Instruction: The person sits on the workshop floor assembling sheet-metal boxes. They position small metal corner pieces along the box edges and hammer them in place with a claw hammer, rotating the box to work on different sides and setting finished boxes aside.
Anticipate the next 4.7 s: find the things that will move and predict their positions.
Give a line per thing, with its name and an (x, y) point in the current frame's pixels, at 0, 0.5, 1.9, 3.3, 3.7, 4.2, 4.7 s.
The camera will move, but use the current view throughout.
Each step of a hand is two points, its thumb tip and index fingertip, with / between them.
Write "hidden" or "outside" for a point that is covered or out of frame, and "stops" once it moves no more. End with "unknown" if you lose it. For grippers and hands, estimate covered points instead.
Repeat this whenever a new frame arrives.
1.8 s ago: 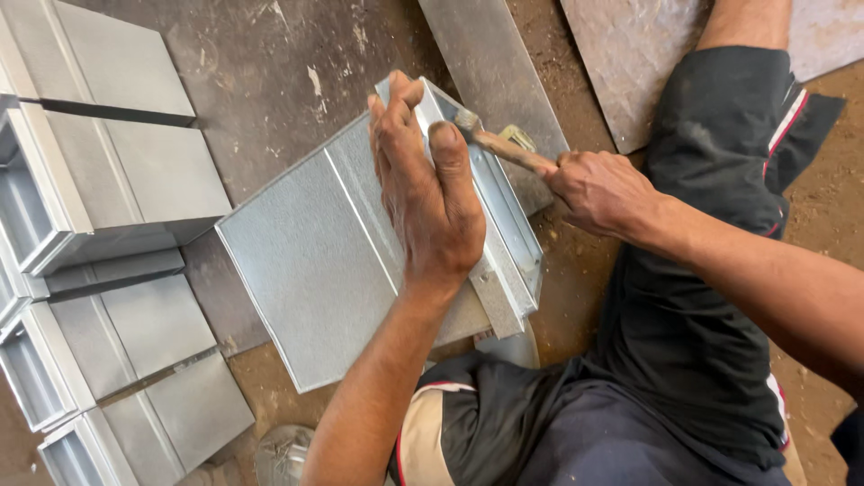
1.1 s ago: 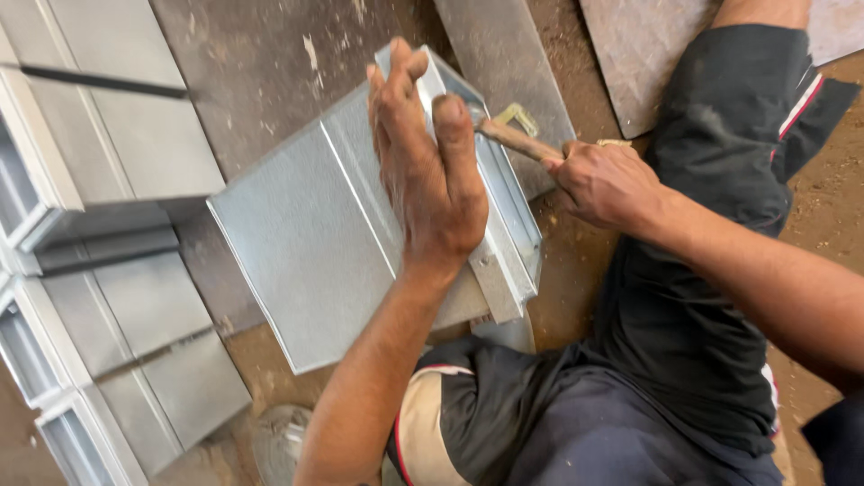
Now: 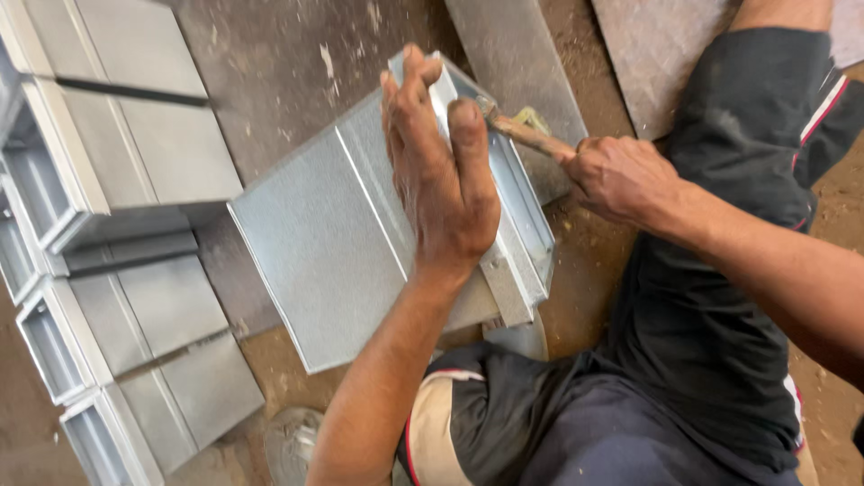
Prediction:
sheet-metal box with brass latch: (391, 219) (390, 215) (390, 224) (386, 208) outside outside outside
wooden-handled hammer: (543, 142) (543, 143) (551, 145) (598, 269) stops
left hand: (468, 124)/(423, 72) (470, 112)/(427, 66) (481, 106)/(423, 61) (358, 164)/(320, 103) (494, 213)/(477, 131) (560, 276)/(583, 217) (537, 288)/(566, 247)
right hand: (560, 170)/(587, 180) (562, 176)/(586, 179) (569, 175)/(603, 197) (431, 340)/(435, 319) outside outside outside

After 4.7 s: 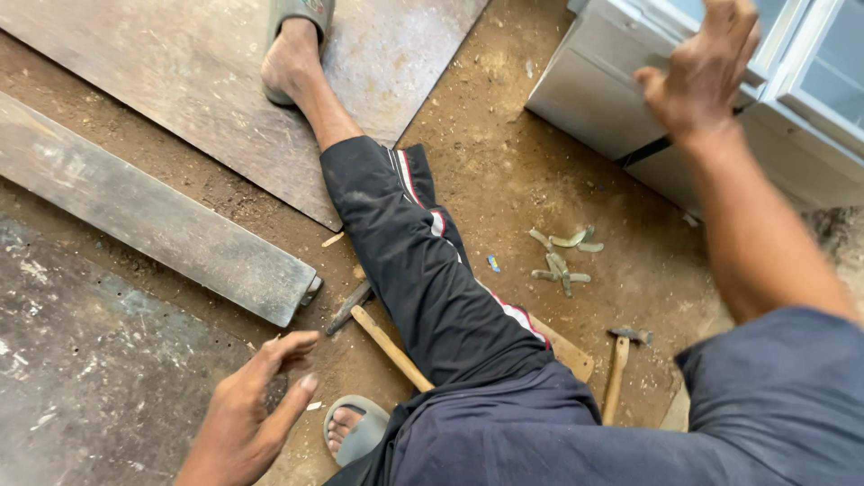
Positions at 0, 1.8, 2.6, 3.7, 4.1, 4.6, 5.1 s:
open sheet-metal box: outside outside outside (96, 431) stops
small metal corner piece: hidden outside outside outside outside outside (133, 459)
left hand: (303, 383)/(301, 337) outside outside outside outside outside (165, 465)/(41, 446)

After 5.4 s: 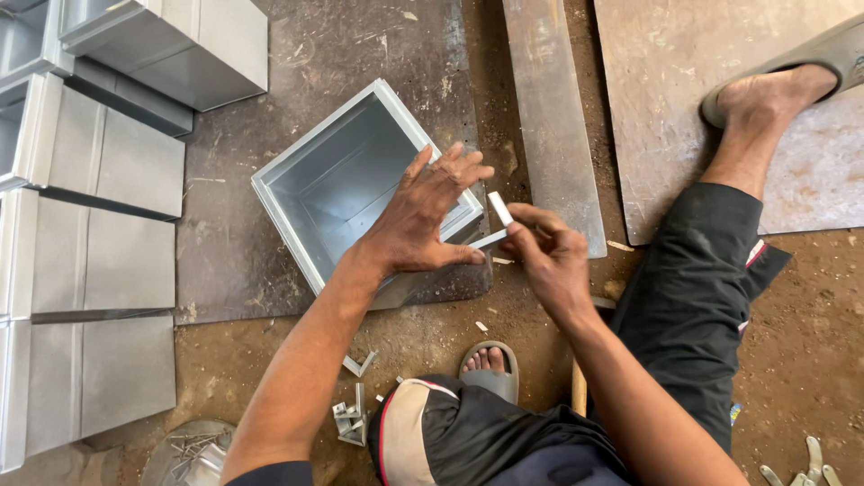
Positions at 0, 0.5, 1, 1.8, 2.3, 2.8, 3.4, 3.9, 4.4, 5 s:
wooden-handled hammer: (579, 382) (579, 382) (579, 382) (579, 332) (504, 223) (490, 207) (469, 204) (462, 189) (464, 171) (454, 187)
open sheet-metal box: (365, 189) (362, 200) (362, 200) (359, 210) (357, 215) (349, 219) (336, 225) stops
small metal corner piece: (495, 223) (479, 235) (478, 226) (464, 166) (458, 166) (444, 160) (418, 149) (407, 146) stops
left hand: (483, 272)/(492, 172) (479, 256)/(500, 216) (473, 244)/(484, 209) (461, 191)/(458, 154) (458, 189)/(452, 150) (448, 181)/(434, 142) (438, 171)/(419, 137) (427, 168)/(413, 132) (423, 164)/(394, 108) (424, 160)/(394, 115)
right hand: (513, 227)/(510, 210) (498, 246)/(497, 229) (502, 246)/(499, 223) (567, 313)/(564, 337) (506, 212)/(488, 245) (496, 198)/(482, 233) (467, 194)/(463, 228) (460, 179)/(461, 208) (459, 164)/(463, 201) (458, 176)/(461, 204)

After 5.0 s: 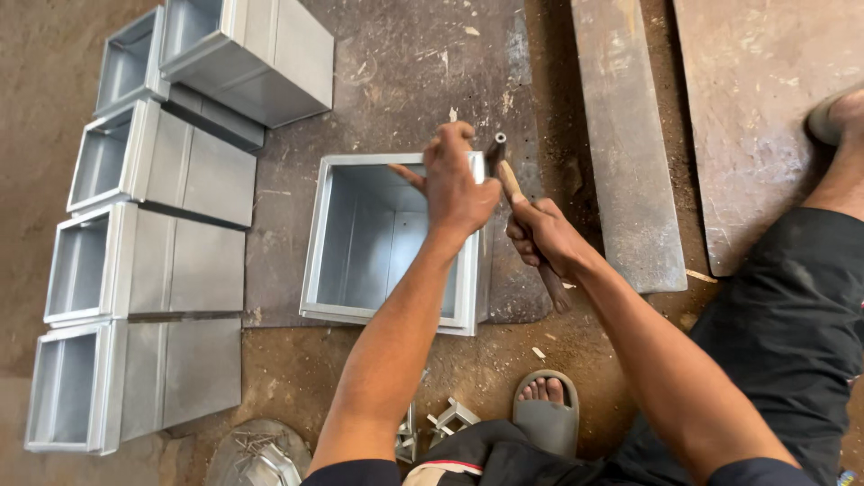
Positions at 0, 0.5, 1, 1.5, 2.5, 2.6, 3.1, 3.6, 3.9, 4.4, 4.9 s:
wooden-handled hammer: (522, 211) (641, 407) (644, 393) (644, 393) (644, 393) (644, 393) (644, 393) (650, 376) (689, 298) (681, 287) (681, 277)
open sheet-metal box: (394, 240) (407, 220) (446, 244) (503, 249) (538, 143) (541, 152) (564, 165) (566, 174) stops
small metal corner piece: (477, 163) (512, 203) hidden hidden hidden hidden hidden hidden hidden hidden hidden
left hand: (491, 180)/(463, 135) (510, 225)/(517, 174) (591, 293)/(617, 229) (553, 241)/(557, 167) (643, 197)/(709, 129) (654, 202)/(720, 135) (770, 149)/(727, 140) (779, 142)/(739, 128) (794, 142)/(739, 138) (808, 133)/(760, 115) (797, 137)/(757, 119)
right hand: (526, 196)/(528, 226) (614, 398)/(636, 399) (591, 267)/(612, 264) (603, 277)/(602, 257) (656, 242)/(661, 221) (661, 244)/(667, 229) (663, 246)/(677, 225) (631, 387)/(651, 397) (688, 312)/(688, 341) (687, 293)/(691, 326) (683, 289)/(691, 321)

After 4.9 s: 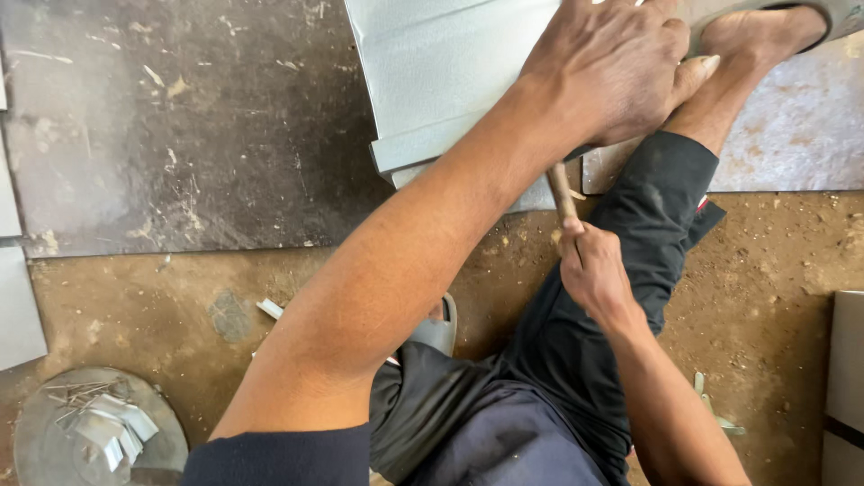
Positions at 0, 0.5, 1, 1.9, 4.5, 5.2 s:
wooden-handled hammer: (566, 209) (559, 214) (559, 221) (572, 207) (562, 251) (493, 296)
open sheet-metal box: (466, 81) (468, 87) (469, 90) (471, 94) (476, 92) (457, 51)
right hand: (565, 221)/(567, 251) (563, 230)/(560, 253) (567, 229)/(562, 254) (575, 230)/(578, 253) (569, 259)/(563, 296) (508, 208)/(510, 210)

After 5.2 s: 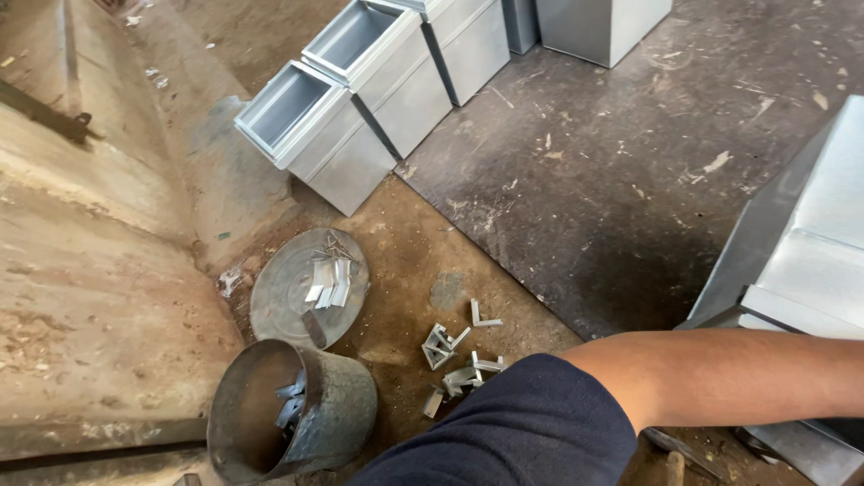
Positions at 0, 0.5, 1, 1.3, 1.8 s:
open sheet-metal box: (832, 297) (833, 269) outside outside outside
right hand: (759, 451)/(757, 455) (806, 456)/(814, 425) outside outside outside

